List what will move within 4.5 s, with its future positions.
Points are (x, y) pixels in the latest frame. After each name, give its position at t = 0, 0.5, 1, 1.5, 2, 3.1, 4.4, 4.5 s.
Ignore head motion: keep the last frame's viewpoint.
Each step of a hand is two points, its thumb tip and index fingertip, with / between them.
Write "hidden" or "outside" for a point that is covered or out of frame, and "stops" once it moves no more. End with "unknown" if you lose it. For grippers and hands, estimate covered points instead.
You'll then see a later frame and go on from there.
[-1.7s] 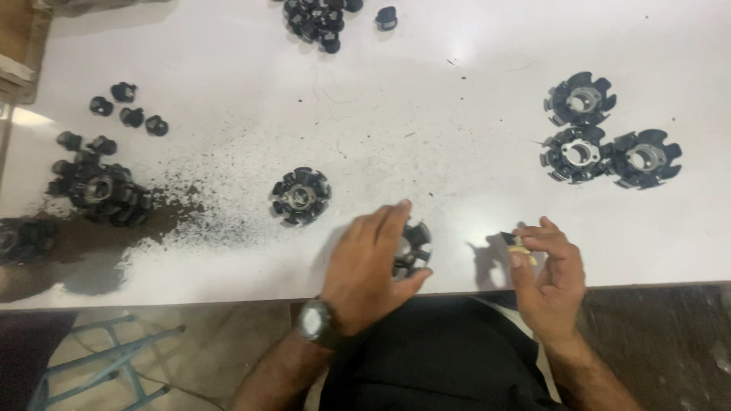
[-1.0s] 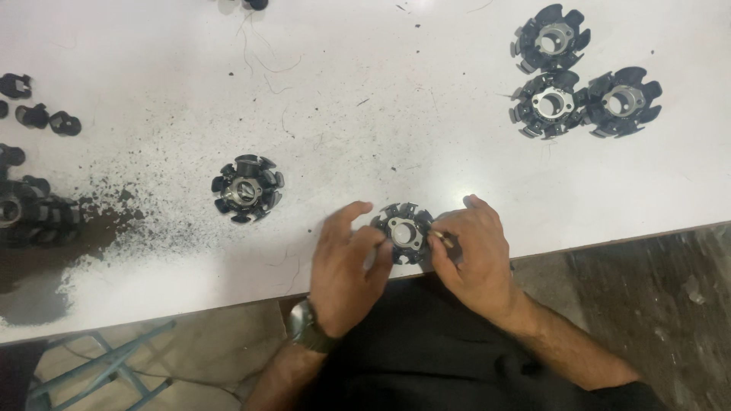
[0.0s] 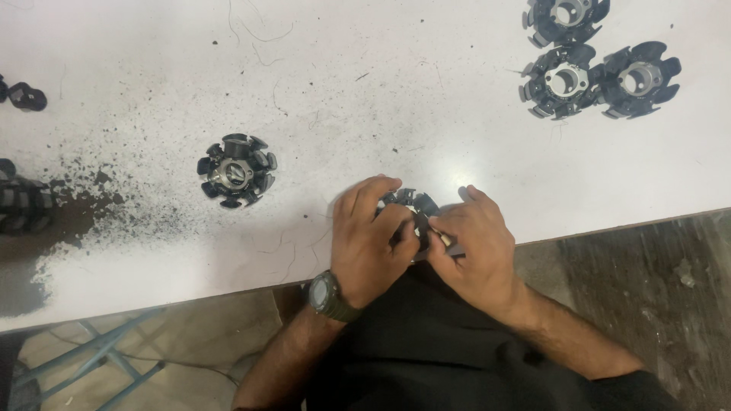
small scraping knife: (444, 239) (449, 234) (454, 251) (458, 221) (462, 219) hidden (500, 222) (481, 236)
black stator core with metal hub: (408, 224) (413, 222) (410, 230) (409, 223) (409, 221) (411, 228) (536, 161) (536, 161)
black stator core with metal hub: (236, 171) (236, 171) (236, 171) (236, 171) (236, 171) (236, 171) (399, 226) (398, 226)
left hand: (407, 226)/(403, 219) (413, 218)/(406, 209) (405, 231)/(396, 222) (408, 219)/(401, 207) (398, 215)/(400, 214) (399, 229)/(391, 225) (421, 267)/(400, 187) (419, 261)/(400, 199)
right hand: (433, 232)/(437, 220) (433, 228)/(439, 217) (442, 246)/(444, 236) (444, 219)/(449, 207) (446, 218)/(450, 204) (423, 235)/(424, 224) (495, 226)/(513, 218) (477, 237)/(493, 229)

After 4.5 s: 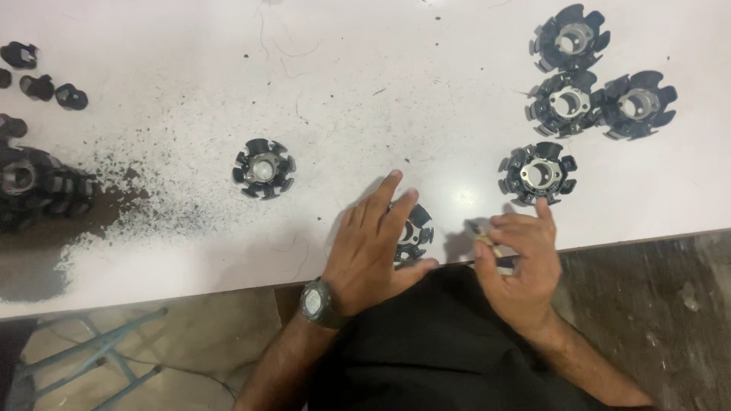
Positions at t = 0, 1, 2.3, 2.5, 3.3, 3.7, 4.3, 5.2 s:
small scraping knife: (484, 237) (434, 242) (446, 236) (447, 237) hidden hidden (537, 198) (418, 248)
black stator core with metal hub: (537, 175) (537, 175) (537, 175) (537, 175) (537, 175) (537, 175) (580, 164) (580, 167)
black stator core with metal hub: (405, 233) (405, 232) (406, 234) (405, 234) (413, 237) (413, 237) (512, 193) (514, 188)
black stator core with metal hub: (263, 168) (263, 168) (263, 168) (263, 168) (263, 168) (263, 168) (368, 218) (387, 235)
left hand: (425, 260)/(411, 200) (405, 229)/(397, 224) (403, 224)/(401, 213) (396, 222)/(396, 215) (396, 233)/(395, 227) (399, 241)/(395, 231) (392, 247)/(361, 165) (390, 241)/(384, 234)
right hand: (480, 239)/(495, 231) (424, 239)/(426, 227) (434, 235)/(436, 221) (435, 235)/(437, 221) (429, 242)/(430, 231) (421, 244)/(419, 233) (524, 194)/(533, 190) (409, 246)/(410, 234)

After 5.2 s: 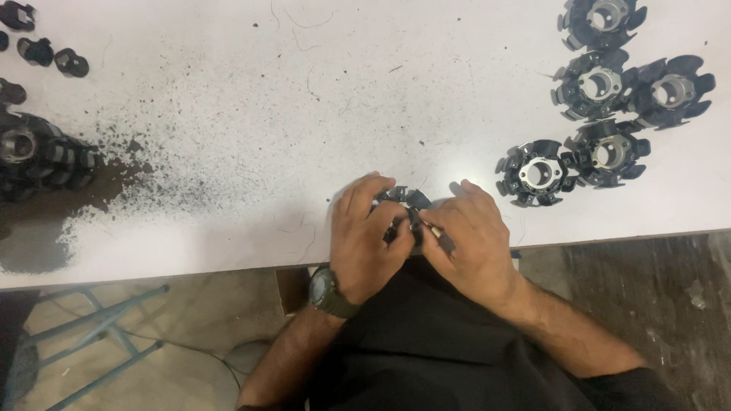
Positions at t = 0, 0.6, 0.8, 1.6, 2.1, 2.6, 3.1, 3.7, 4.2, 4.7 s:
black stator core with metal hub: (400, 218) (402, 217) (401, 220) (409, 218) (409, 219) (410, 217) (418, 221) (414, 218) (415, 221) (431, 213)
left hand: (405, 223)/(399, 216) (402, 215)/(397, 205) (400, 218)/(396, 210) (405, 215)/(395, 197) (402, 211)/(396, 206) (393, 204)/(395, 199) (402, 207)/(400, 202) (397, 214)/(394, 209) (397, 225)/(394, 220) (403, 230)/(403, 220)
right hand: (425, 229)/(427, 216) (421, 226)/(420, 214) (422, 230)/(419, 221) (436, 219)/(441, 207) (438, 218)/(442, 204) (437, 217)/(442, 202) (428, 232)/(433, 221) (427, 225)/(429, 214) (421, 226)/(424, 218) (440, 212)/(439, 204)

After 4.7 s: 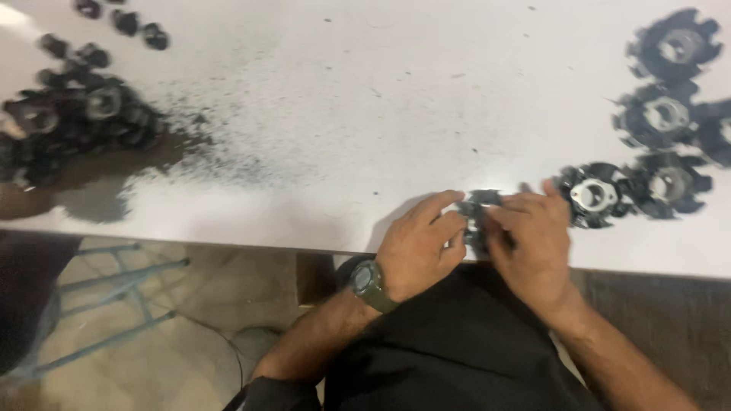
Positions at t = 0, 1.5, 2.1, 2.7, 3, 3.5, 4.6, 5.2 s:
small scraping knife: hidden (526, 248) (516, 245) (513, 240) (515, 236) hidden (526, 228) (508, 236)
black stator core with metal hub: (480, 224) (669, 159) stops
black stator core with metal hub: (104, 104) (478, 227) (478, 228) (477, 223) (479, 219) (474, 224) (480, 225) (480, 227)
left hand: (455, 235)/(457, 225) (489, 238)/(483, 219) (476, 245)/(480, 235) (478, 227)/(477, 219) (484, 217)/(478, 216) (475, 221)/(469, 218) (470, 222)/(477, 213) (469, 220)/(471, 210)
right hand: (493, 222)/(496, 214) (522, 252)/(537, 243) (501, 238)/(512, 228) (501, 235)/(511, 222) (503, 233)/(511, 220) (497, 237)/(500, 224) (510, 224)/(518, 211) (497, 232)/(503, 223)

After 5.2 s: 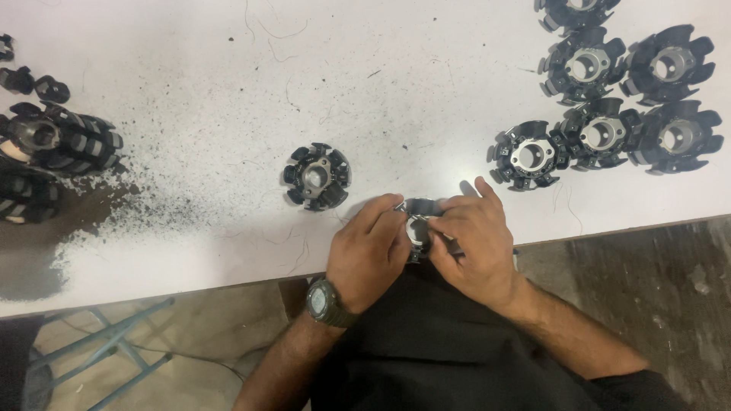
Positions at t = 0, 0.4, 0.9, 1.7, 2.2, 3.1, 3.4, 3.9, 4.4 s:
small scraping knife: (443, 236) hidden hidden (501, 199) (516, 212) (445, 240) (438, 242) (439, 245) (442, 240)
black stator core with metal hub: (417, 231) (409, 235) (408, 238) (479, 210) (489, 164) stops
black stator core with metal hub: (316, 177) (316, 177) (316, 177) (321, 185) (413, 221) (404, 227) (402, 227) (405, 228) (409, 227)
left hand: (402, 227)/(401, 218) (401, 237)/(394, 235) (399, 240)/(396, 236) (323, 217)/(349, 134) (446, 247)/(410, 199) (410, 230)/(400, 223) (399, 230)/(394, 223) (407, 233)/(402, 227) (406, 227)/(400, 225)
right hand: (433, 233)/(435, 225) (426, 239)/(427, 228) (423, 240)/(425, 233) (494, 206)/(496, 191) (508, 215)/(525, 206) (435, 238)/(439, 229) (428, 238)/(431, 226) (430, 241)/(430, 229) (428, 238)/(431, 232)

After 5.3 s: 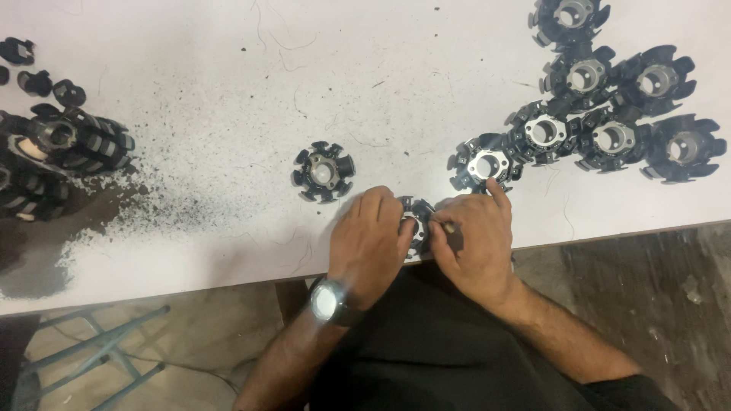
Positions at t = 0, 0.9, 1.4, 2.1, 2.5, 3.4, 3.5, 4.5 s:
small scraping knife: (448, 228) (448, 239) (448, 245) (472, 220) (487, 204) (435, 235) (429, 236) (435, 236)
black stator core with metal hub: (409, 228) (414, 227) (424, 231) (421, 234) (461, 203) (488, 154) stops
black stator core with metal hub: (323, 172) (323, 172) (323, 172) (323, 172) (327, 175) (399, 221) stops
left hand: (411, 222)/(397, 207) (403, 225)/(410, 216) (407, 227)/(406, 217) (408, 244)/(406, 232) (357, 200)/(322, 129) (399, 222)/(394, 212) (393, 222)/(390, 214) (401, 228)/(392, 213)
right hand: (436, 225)/(440, 217) (438, 222)/(440, 209) (435, 240)/(437, 231) (426, 242)/(426, 234) (473, 205)/(474, 194) (425, 230)/(426, 218) (422, 233)/(420, 219) (423, 231)/(425, 222)

